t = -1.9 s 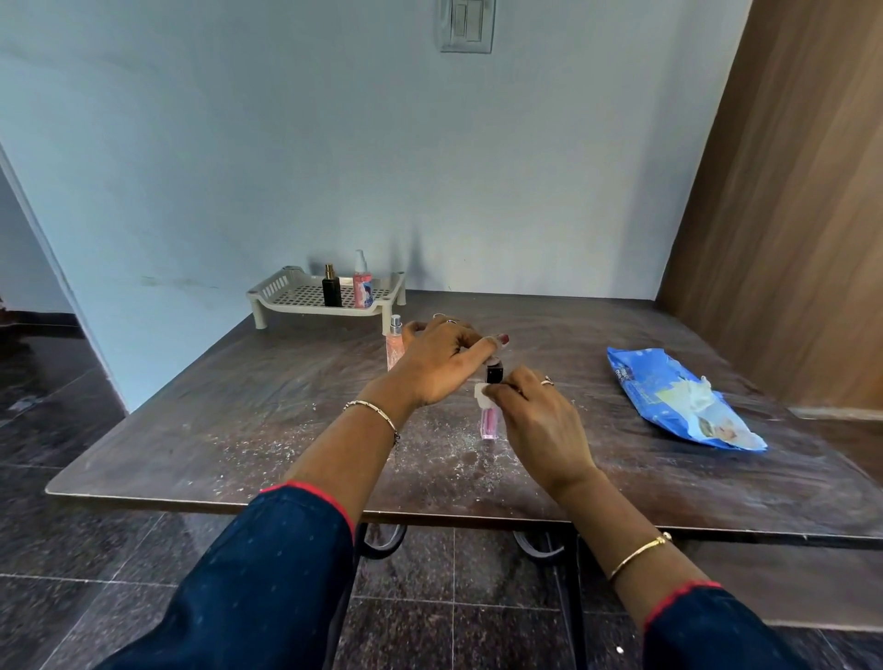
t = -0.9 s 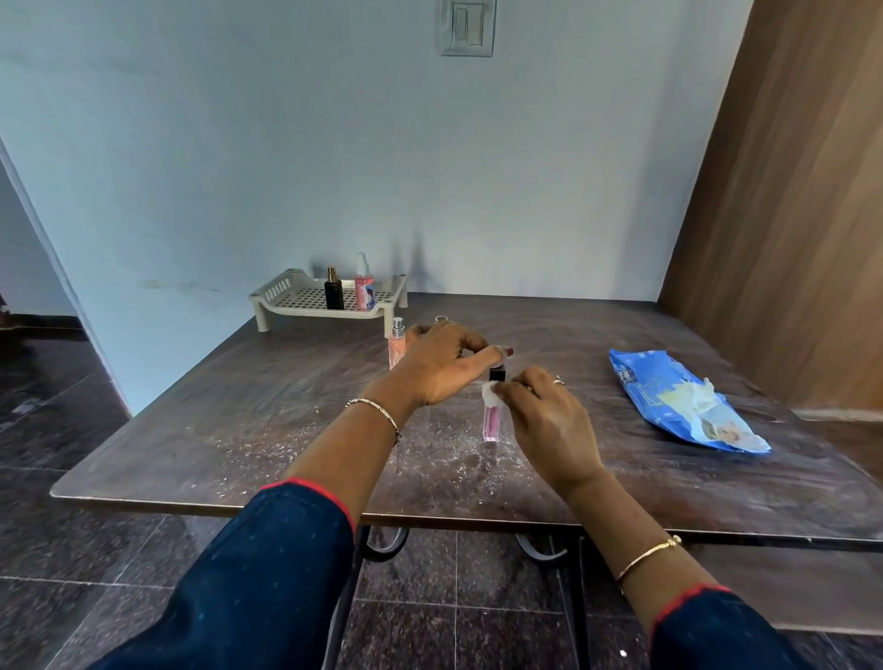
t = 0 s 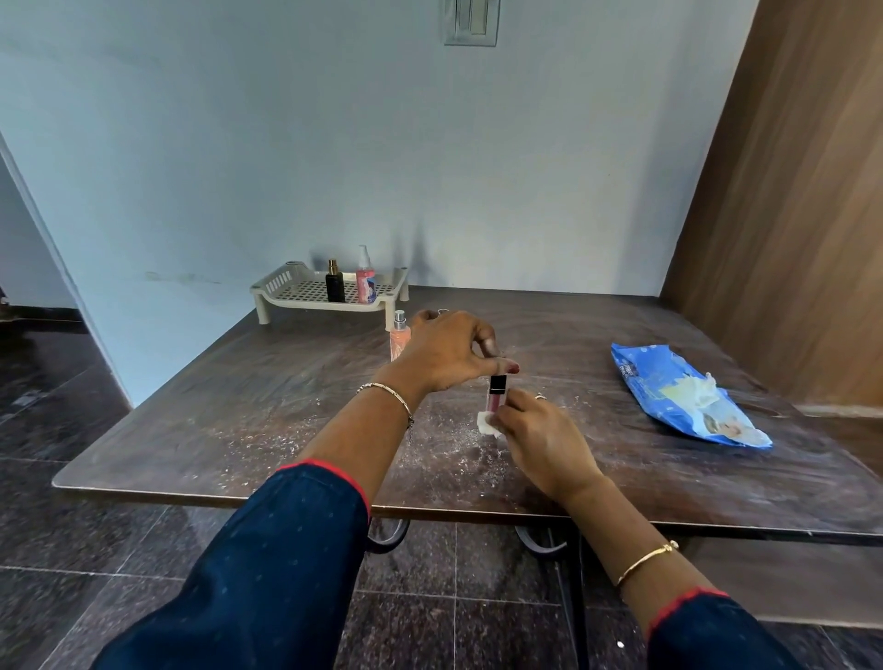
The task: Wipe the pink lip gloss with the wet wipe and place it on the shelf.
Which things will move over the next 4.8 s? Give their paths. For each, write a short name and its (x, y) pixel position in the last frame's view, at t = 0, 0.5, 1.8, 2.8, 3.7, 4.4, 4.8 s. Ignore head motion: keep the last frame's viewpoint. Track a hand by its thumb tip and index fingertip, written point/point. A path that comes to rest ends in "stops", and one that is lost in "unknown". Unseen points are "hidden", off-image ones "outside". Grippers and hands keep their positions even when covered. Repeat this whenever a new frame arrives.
small white wet wipe: (487, 423) (511, 411) (483, 400) (494, 423) (487, 438) (521, 376) (505, 370)
left hand: (522, 361)/(496, 359) (511, 362)/(495, 360) (510, 340)/(493, 365) (516, 350)/(492, 371) (514, 359)/(494, 364) (498, 352)/(504, 349) (491, 353)/(498, 347)
right hand: (503, 431)/(495, 422) (526, 406)/(516, 404) (498, 407)/(494, 402) (504, 417)/(508, 424) (501, 435)/(486, 429) (518, 381)/(528, 361) (510, 376)/(508, 365)

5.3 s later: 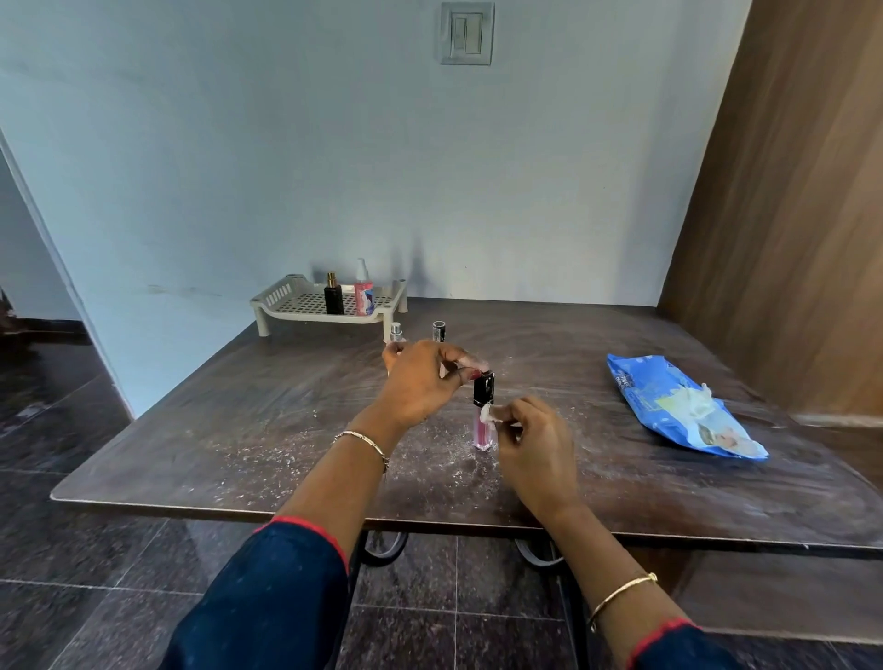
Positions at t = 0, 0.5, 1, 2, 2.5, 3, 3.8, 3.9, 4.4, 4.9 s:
small white wet wipe: (488, 414) (478, 422) (490, 384) (487, 401) (489, 395) (499, 379) (499, 379) (497, 403) (511, 407) (483, 392)
left hand: (480, 363)/(486, 356) (479, 362)/(485, 356) (483, 366)/(491, 360) (486, 366)/(492, 359) (488, 367)/(494, 362) (488, 368)/(493, 363) (486, 370)/(488, 363) (488, 369)/(488, 362) (495, 365)/(483, 373) (478, 361)/(462, 369)
right hand: (497, 424)/(492, 416) (492, 432)/(483, 423) (505, 392)/(498, 383) (489, 405)/(490, 398) (496, 400)/(495, 393) (508, 383)/(501, 375) (503, 387)/(500, 385) (503, 410)/(501, 408) (515, 405)/(516, 403) (485, 395)/(475, 382)

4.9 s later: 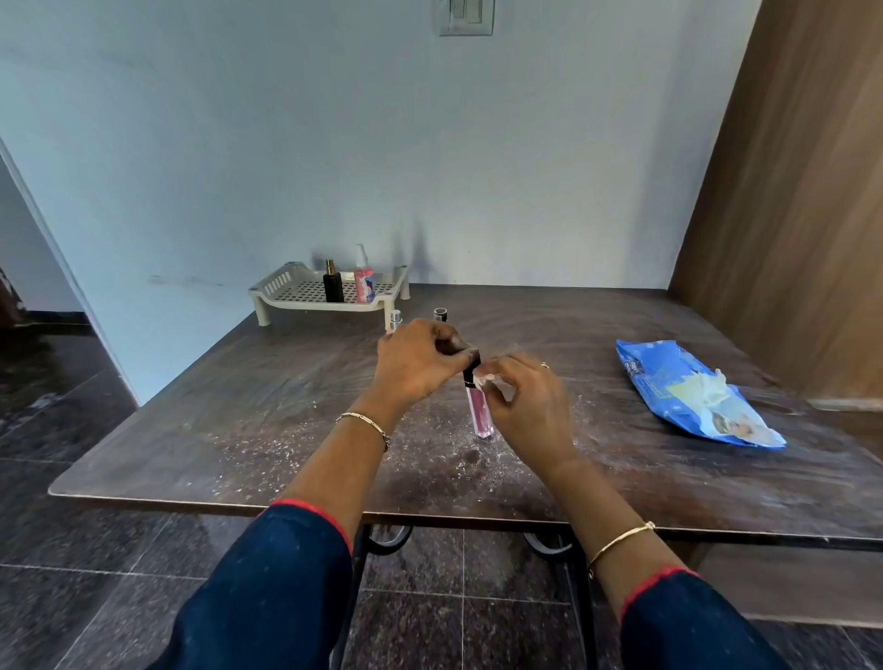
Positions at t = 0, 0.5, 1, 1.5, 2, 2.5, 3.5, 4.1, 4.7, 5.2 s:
small white wet wipe: (486, 381) (481, 415) (505, 410) (489, 427) (486, 404) (487, 442) (477, 408) (492, 395) (518, 376) (502, 355)
left hand: (480, 350)/(464, 358) (470, 349)/(458, 355) (469, 356)/(460, 357) (473, 353)/(466, 353) (479, 355)/(468, 356) (482, 361)/(477, 361) (469, 369)/(477, 360) (469, 372)/(480, 360) (468, 374)/(482, 363) (477, 383)/(475, 356)
right hand: (488, 385)/(478, 372) (484, 427)/(477, 418) (512, 407)/(502, 395) (495, 422)/(488, 415) (497, 397)/(492, 396) (502, 435)/(497, 439) (485, 406)/(477, 401) (497, 390)/(495, 380) (524, 375)/(527, 367) (504, 361)/(504, 339)

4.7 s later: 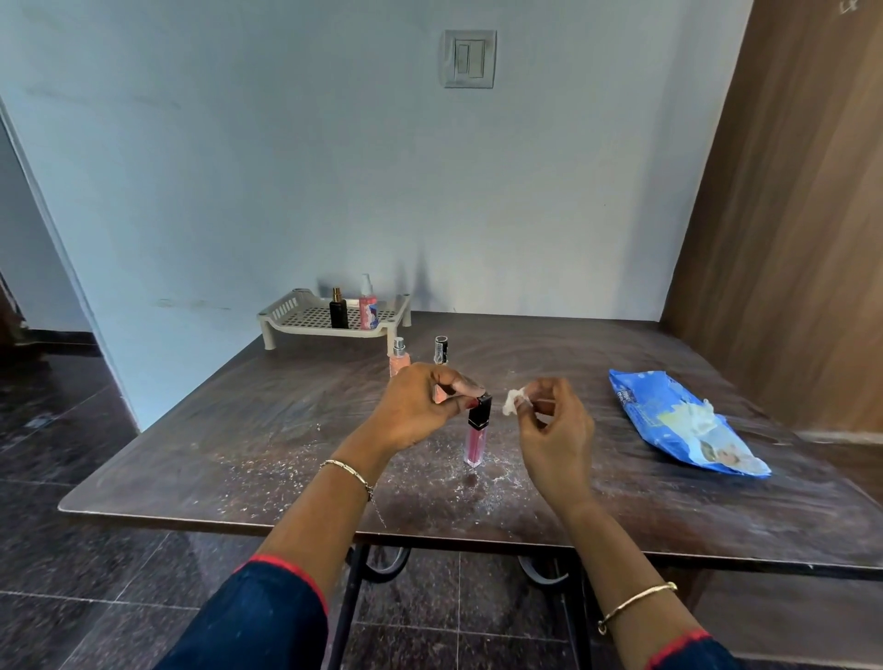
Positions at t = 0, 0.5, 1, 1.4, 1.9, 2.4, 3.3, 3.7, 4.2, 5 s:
pink lip gloss with black cap: (476, 430) (473, 427) (473, 429) (474, 428) (474, 428) (477, 430) (444, 408) (451, 418) (440, 407) (433, 411)
small white wet wipe: (515, 402) (499, 381) (477, 394) (501, 384) (505, 399) (495, 431) (475, 367) (441, 382) (451, 444) (451, 458)
left hand: (467, 400)/(480, 389) (476, 408)/(474, 382) (478, 407)/(465, 365) (479, 409)/(467, 366) (476, 412)/(476, 385) (477, 416)/(476, 391) (435, 372)/(447, 360) (443, 375)/(456, 362) (429, 372)/(440, 357) (423, 371)/(431, 359)
right hand: (520, 401)/(523, 393) (502, 387)/(501, 367) (488, 380)/(466, 382) (512, 375)/(494, 376) (519, 391)/(501, 391) (512, 437)/(497, 431) (479, 369)/(470, 348) (457, 388)/(438, 379) (478, 452)/(452, 436) (470, 462)/(447, 446)

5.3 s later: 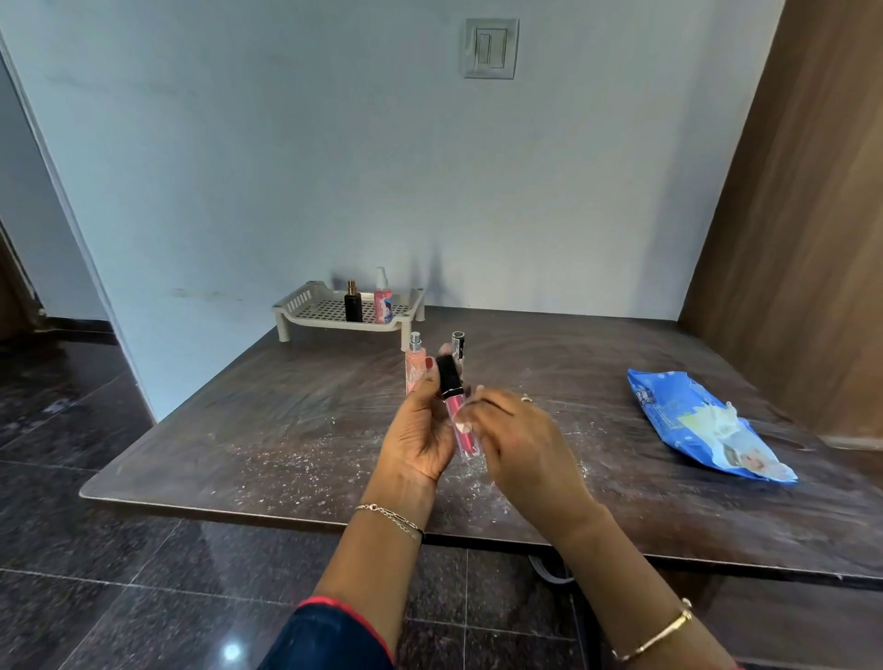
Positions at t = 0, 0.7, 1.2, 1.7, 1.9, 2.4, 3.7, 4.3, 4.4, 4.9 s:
pink lip gloss with black cap: (457, 405) (451, 402) (465, 403) (467, 408) (456, 403) (449, 398) (442, 393) (405, 363) (400, 361) (321, 299)
small white wet wipe: (462, 426) (467, 413) (463, 387) (467, 404) (462, 436) (453, 427) (447, 418) (463, 450) (455, 430) (372, 388)
left hand: (447, 368)/(460, 352) (438, 365)/(451, 350) (459, 367)/(468, 355) (461, 376)/(462, 360) (444, 369)/(450, 362) (436, 359)/(441, 344) (424, 356)/(443, 345) (391, 326)/(392, 327) (383, 321)/(375, 317) (321, 264)/(309, 263)
right hand: (477, 424)/(459, 414) (480, 415)/(466, 405) (475, 379)/(461, 379) (480, 420)/(465, 405) (478, 446)/(462, 431) (468, 430)/(450, 417) (470, 423)/(450, 409) (474, 451)/(462, 443) (462, 430)/(453, 420) (375, 381)/(355, 374)

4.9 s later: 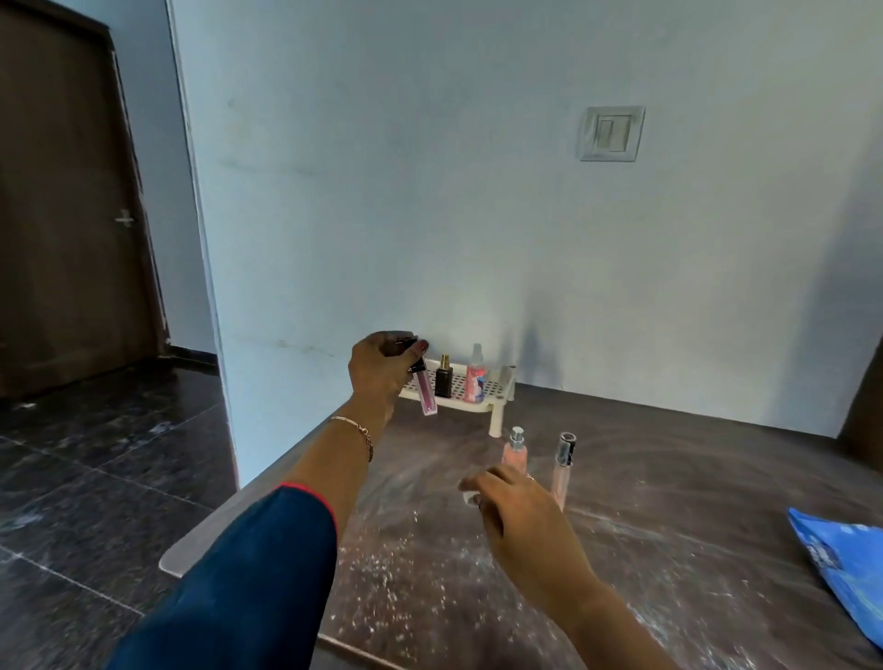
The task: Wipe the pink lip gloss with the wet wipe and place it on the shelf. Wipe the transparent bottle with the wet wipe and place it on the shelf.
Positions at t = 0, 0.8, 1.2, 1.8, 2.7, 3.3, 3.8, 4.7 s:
small white wet wipe: (470, 496) (442, 475) (451, 482) (555, 533) (683, 575) outside outside hidden
slim transparent bottle with silver cap: (561, 471) (561, 471) (561, 471) (561, 471) (598, 486) (813, 651) outside (828, 655)
left hand: (425, 344)/(412, 340) (432, 351)/(425, 343) (435, 339)/(414, 327) (568, 412)/(555, 408) (604, 443)/(604, 436) (839, 593)/(834, 571) (836, 597)/(853, 599) (823, 583)/(849, 584)
right hand: (476, 489)/(453, 476) (449, 471)/(427, 464) (456, 477)/(434, 469) (556, 539)/(539, 519) (674, 580)/(686, 555) outside outside outside

